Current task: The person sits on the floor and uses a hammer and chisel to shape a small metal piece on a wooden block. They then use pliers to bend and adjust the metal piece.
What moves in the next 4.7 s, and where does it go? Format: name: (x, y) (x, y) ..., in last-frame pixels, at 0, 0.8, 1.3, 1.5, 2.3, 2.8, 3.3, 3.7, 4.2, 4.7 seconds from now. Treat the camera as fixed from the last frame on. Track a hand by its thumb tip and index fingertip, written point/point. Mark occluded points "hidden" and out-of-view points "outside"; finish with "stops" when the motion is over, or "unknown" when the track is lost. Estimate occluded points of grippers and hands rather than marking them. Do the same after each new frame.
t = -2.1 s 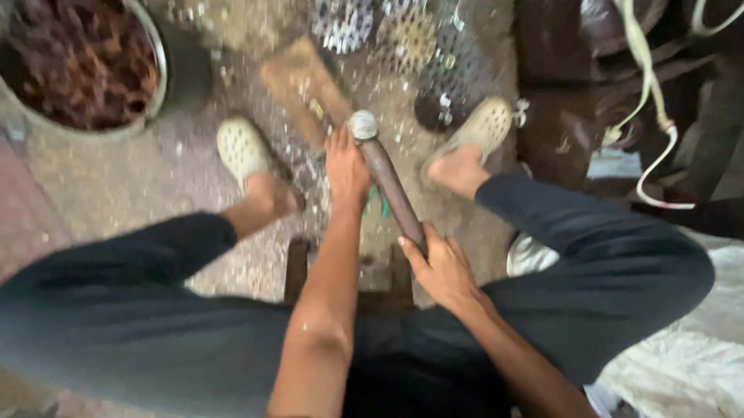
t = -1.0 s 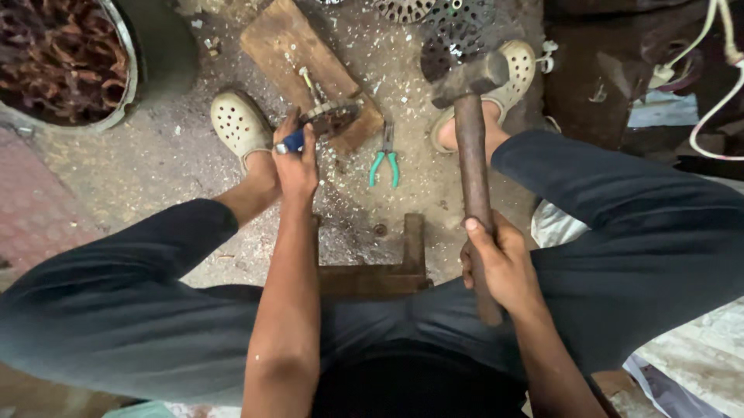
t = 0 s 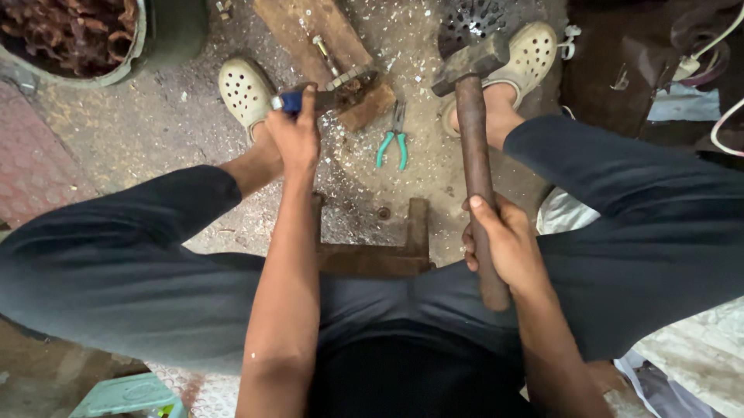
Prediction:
wooden-handled hammer: (475, 157) (469, 160) (466, 158) (453, 154) (404, 161) (417, 161) (405, 157) (456, 133) (450, 144) (450, 141)
blue-handled chisel: (302, 101) (317, 94) (327, 87) (330, 91) (350, 90) (351, 96) (343, 91) (301, 56) (316, 87) (346, 89)
left hand: (311, 91)/(313, 98) (334, 85)/(317, 86) (342, 87)/(324, 69) (348, 97)/(335, 70) (365, 107)/(334, 58) (367, 104)/(340, 66) (353, 98)/(343, 73) (313, 55)/(305, 57) (325, 78)/(311, 78) (352, 95)/(330, 57)
right hand: (476, 200)/(465, 210) (469, 200)/(461, 211) (462, 200)/(458, 210) (452, 207)/(456, 216) (412, 213)/(429, 203) (417, 209)/(419, 208) (413, 208)/(426, 212) (451, 180)/(446, 191) (447, 187)/(439, 195) (446, 181)/(441, 193)

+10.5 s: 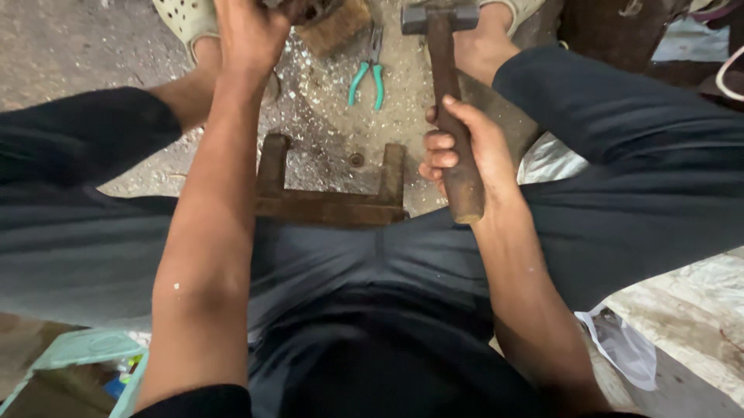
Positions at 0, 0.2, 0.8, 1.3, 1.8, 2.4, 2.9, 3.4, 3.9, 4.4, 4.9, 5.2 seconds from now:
wooden-handled hammer: (449, 99) (437, 115) hidden hidden (493, 87) (471, 104) (463, 112) (454, 112) (424, 95) (383, 90) (382, 45) (375, 72)
blue-handled chisel: hidden (277, 14) hidden hidden outside outside outside outside (345, 0) (347, 6) (348, 11) (352, 16)
round metal stator with shaft and copper windings: hidden (313, 20) hidden hidden outside outside (345, 2) stops
right hand: (449, 100)/(433, 119) (440, 115)/(425, 132) (545, 28)/(532, 61) outside (487, 81)/(476, 104) (468, 104)/(457, 121) (462, 111)/(451, 128) (450, 120)/(443, 135) (425, 166)/(433, 138) (409, 156)/(412, 165) (417, 136)/(432, 145) (401, 129)/(414, 130)

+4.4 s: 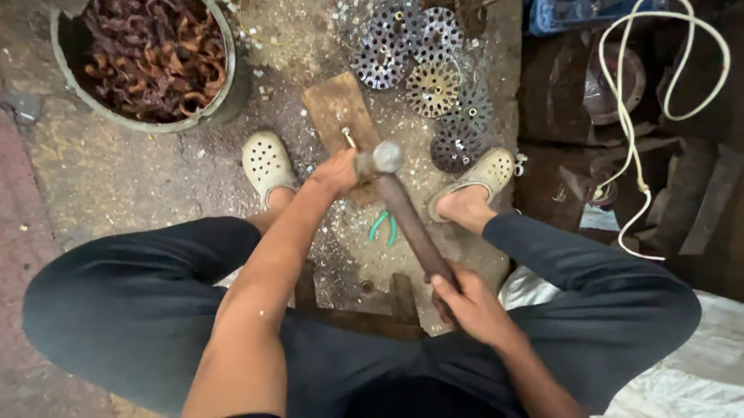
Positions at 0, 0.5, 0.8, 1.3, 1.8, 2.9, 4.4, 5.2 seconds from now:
wooden-handled hammer: (415, 232) (420, 207) (411, 220) (432, 230) (419, 220) (440, 230) (414, 223) (429, 228)
blue-handled chisel: (366, 166) (367, 170) (369, 173) (371, 177) (368, 169) (359, 157) (301, 124) (353, 161)
left hand: (366, 172)/(364, 166) (360, 173)/(364, 169) (363, 175)/(362, 167) (362, 175)/(361, 171) (363, 187)/(364, 173) (330, 172)/(335, 160) (304, 132)/(289, 117) (358, 165)/(345, 161)
right hand: (436, 279)/(433, 284) (447, 266)/(451, 271) (431, 259)/(434, 260) (441, 264)/(442, 272) (438, 275)/(438, 282) (453, 272)/(446, 288) (419, 234)/(413, 255) (433, 232)/(424, 253)

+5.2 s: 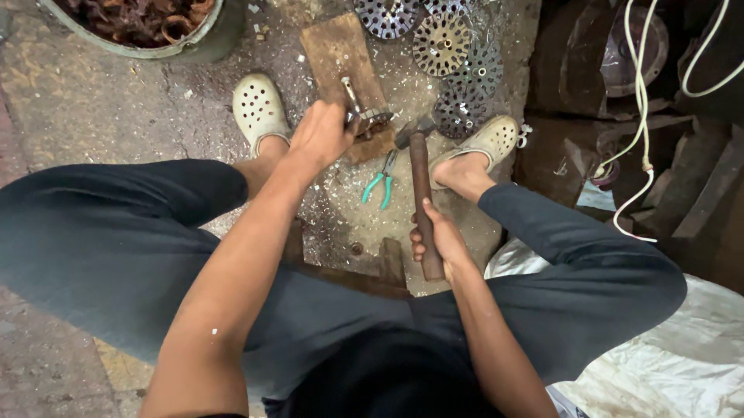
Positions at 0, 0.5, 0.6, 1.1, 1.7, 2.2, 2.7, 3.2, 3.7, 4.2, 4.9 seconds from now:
wooden-handled hammer: (423, 195) (423, 192) (421, 190) (429, 195) (413, 213) (416, 209) (451, 204) (441, 215) (440, 212) (390, 185) (447, 222)
blue-handled chisel: (350, 118) (356, 122) (349, 131) (366, 138) (361, 135) (357, 132) (309, 133) (326, 130) (335, 131) (323, 121) (308, 107)
left hand: (355, 122)/(341, 118) (362, 123)/(353, 116) (360, 124)/(349, 117) (374, 121)/(366, 107) (365, 122)/(360, 105) (367, 121)/(355, 113) (318, 114)/(315, 127) (342, 123)/(332, 121) (352, 117)/(332, 108) (356, 125)/(348, 114) (319, 90)/(320, 100)
right hand: (426, 199)/(415, 221) (426, 198)/(415, 220) (425, 199)/(414, 221) (432, 228)/(429, 239) (415, 248)/(419, 248) (424, 250)/(422, 257) (453, 227)/(437, 243) (446, 232)/(431, 248) (441, 235)/(431, 251) (406, 231)/(414, 226) (452, 243)/(437, 259)

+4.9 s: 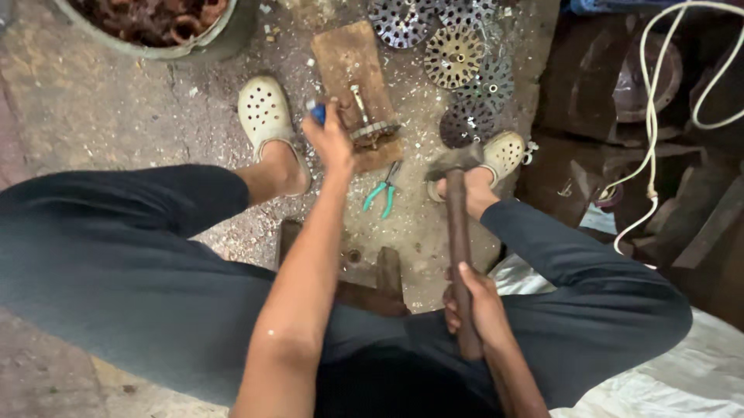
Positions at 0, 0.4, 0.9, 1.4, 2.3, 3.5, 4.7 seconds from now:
wooden-handled hammer: (459, 244) (499, 269) (497, 263) (489, 259) (487, 257) (491, 259) (496, 256)
blue-handled chisel: (322, 116) (380, 118) (348, 118) (348, 122) (356, 131) (345, 103) (372, 130)
round metal stator with shaft and copper windings: (375, 135) (392, 136) (392, 134) (381, 134) (381, 136) (397, 143) (397, 143)
left hand: (334, 100)/(335, 110) (379, 126)/(366, 116) (352, 131)/(352, 116) (355, 133)/(346, 127) (350, 141)/(350, 130) (351, 106)/(342, 94) (388, 139)/(388, 122)
right hand: (463, 266)/(446, 280) (511, 296)/(482, 307) (506, 285)/(479, 297) (501, 281)/(475, 292) (497, 279)/(471, 289) (498, 278)/(473, 289) (493, 283)/(481, 297)

